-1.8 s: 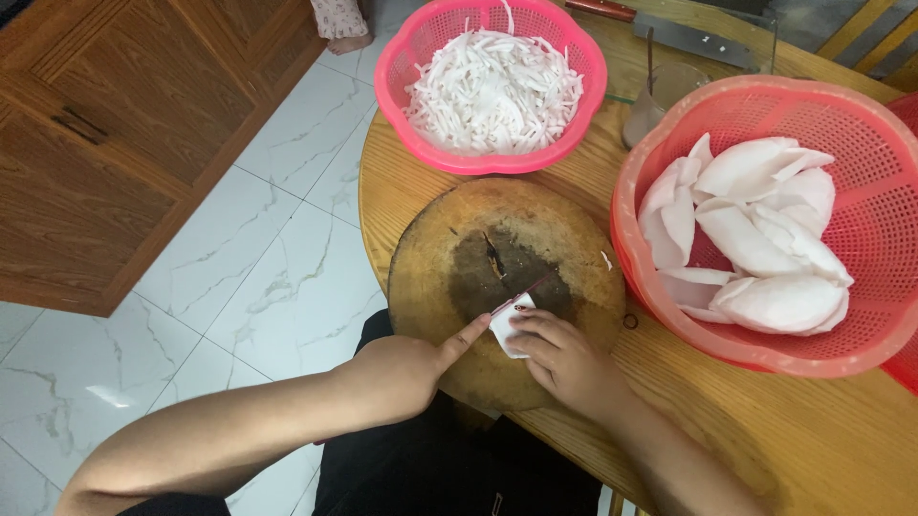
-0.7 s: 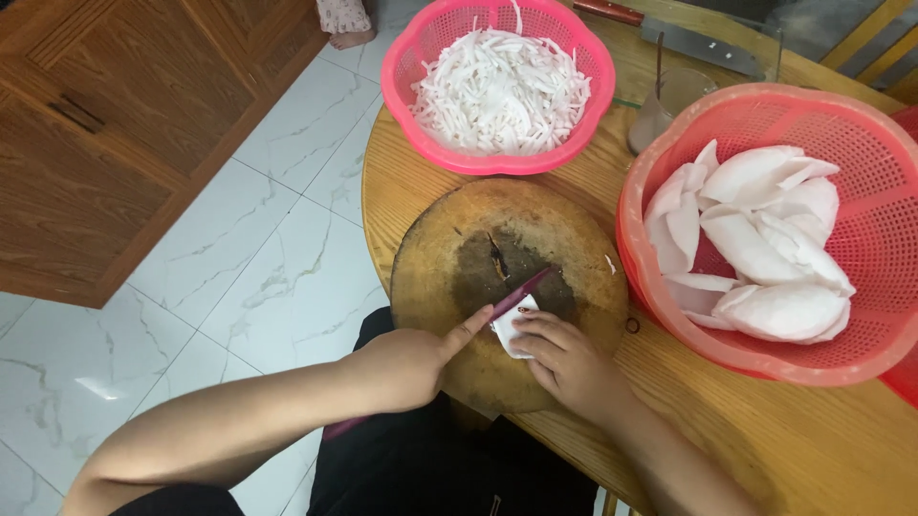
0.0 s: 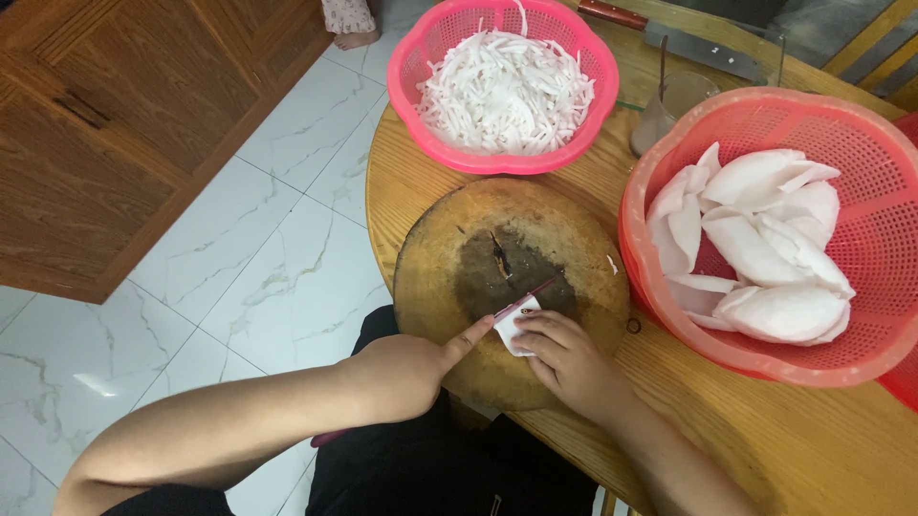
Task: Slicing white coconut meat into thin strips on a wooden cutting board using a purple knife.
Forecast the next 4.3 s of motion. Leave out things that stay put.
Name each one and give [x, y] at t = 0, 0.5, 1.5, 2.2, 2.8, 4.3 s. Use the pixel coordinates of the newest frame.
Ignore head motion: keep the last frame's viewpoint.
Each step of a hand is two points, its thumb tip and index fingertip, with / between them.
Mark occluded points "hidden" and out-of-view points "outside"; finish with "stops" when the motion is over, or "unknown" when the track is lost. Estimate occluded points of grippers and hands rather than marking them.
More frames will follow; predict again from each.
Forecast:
purple knife: [498, 315] [497, 315] [450, 322] [450, 322] [439, 318] [430, 308]
small white coconut piece: [518, 325] [519, 328] [522, 332] [535, 336] [510, 266] [547, 318]
left hand: [412, 380]/[490, 315] [433, 362]/[504, 302] [453, 339]/[470, 273] [446, 353]/[465, 271] [435, 343]/[455, 263] [440, 329]/[422, 252]
right hand: [522, 357]/[513, 346] [524, 357]/[516, 351] [532, 354]/[517, 348] [541, 274]/[532, 245] [501, 248]/[489, 242] [540, 361]/[533, 306]

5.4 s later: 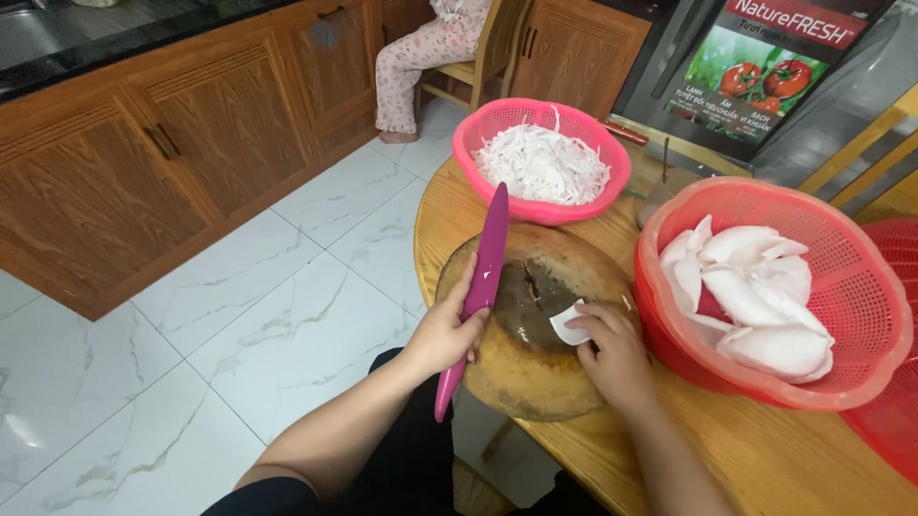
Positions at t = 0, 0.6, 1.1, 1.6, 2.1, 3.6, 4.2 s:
small white coconut piece: [571, 324] [571, 317] [592, 311] [588, 318] [581, 345] [579, 324] [580, 325]
right hand: [584, 343]/[570, 326] [581, 335]/[570, 323] [596, 323]/[598, 308] [588, 326]/[609, 296] [577, 356]/[582, 320] [573, 339]/[579, 331] [572, 340]/[580, 335]

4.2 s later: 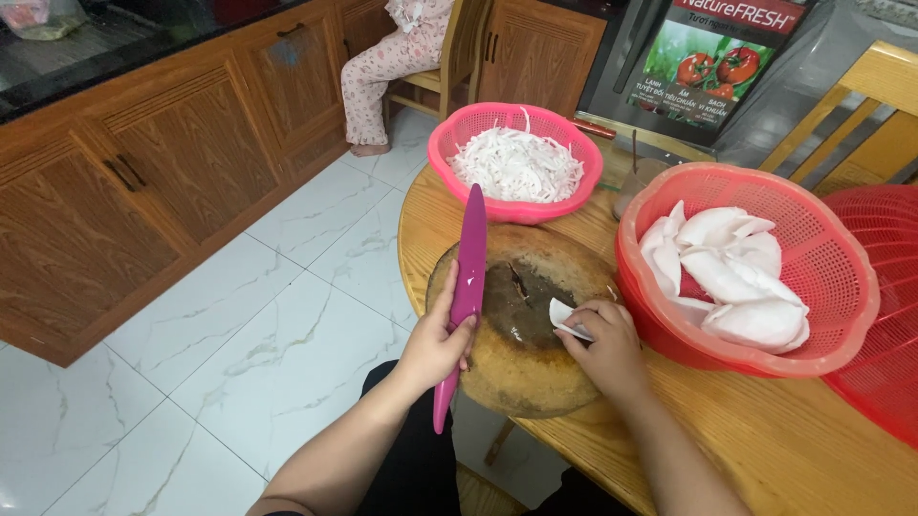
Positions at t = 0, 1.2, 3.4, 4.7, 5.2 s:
purple knife: [465, 304] [468, 305] [484, 303] [480, 288] [468, 294]
left hand: [469, 325]/[454, 265] [474, 323]/[461, 264] [495, 315]/[488, 262] [491, 306]/[477, 247] [478, 308]/[469, 245]
right hand: [562, 334]/[569, 327] [562, 328]/[562, 302] unknown

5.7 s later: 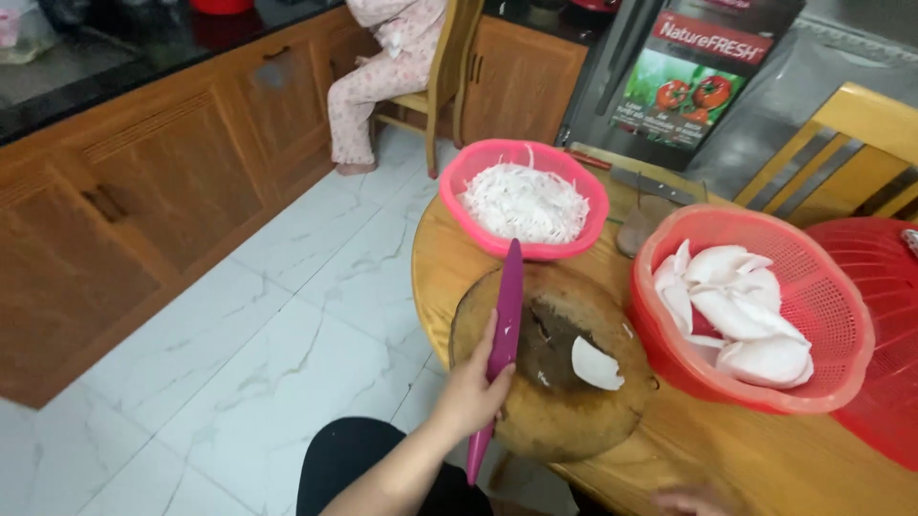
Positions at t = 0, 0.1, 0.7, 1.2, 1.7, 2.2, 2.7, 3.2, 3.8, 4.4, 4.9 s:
purple knife: [502, 351] [502, 354] [509, 351] [521, 366] [541, 402] [547, 391] [556, 380] [565, 369] [566, 365] stops
small white coconut piece: [595, 364] [595, 364] [591, 359] [568, 377] [562, 378] stops
left hand: [511, 369]/[491, 309] [513, 370]/[492, 309] [521, 364]/[495, 305] [525, 381]/[519, 321] [529, 434]/[548, 374] [520, 444]/[545, 384] [509, 451]/[547, 381] [518, 432]/[557, 365] [532, 408]/[566, 351] [525, 428]/[562, 363] [527, 420]/[564, 356]
right hand: outside/[656, 485] [658, 492]/[645, 460] [593, 378]/[588, 358] [577, 400]/[566, 382] [563, 404]/[558, 379] stops

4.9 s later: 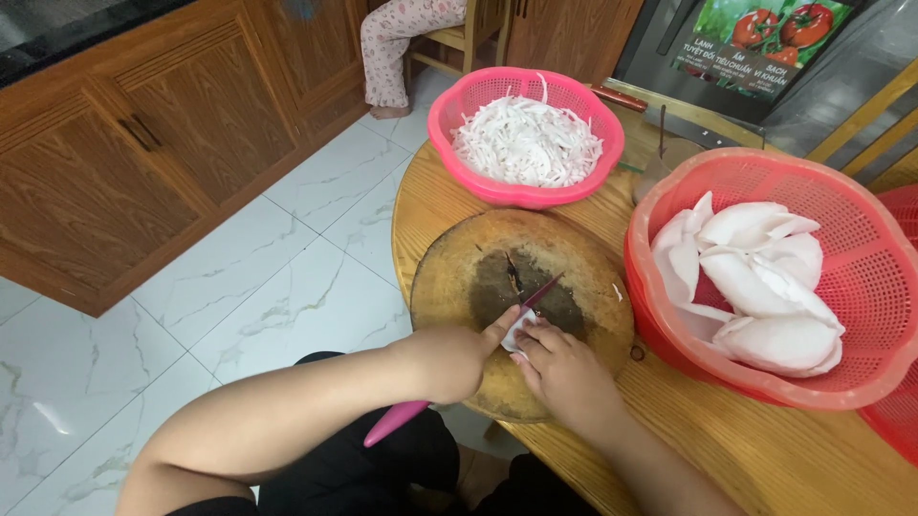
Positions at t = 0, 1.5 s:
purple knife: [516, 312] [481, 316]
left hand: [452, 369]/[513, 307] [480, 330]/[500, 272]

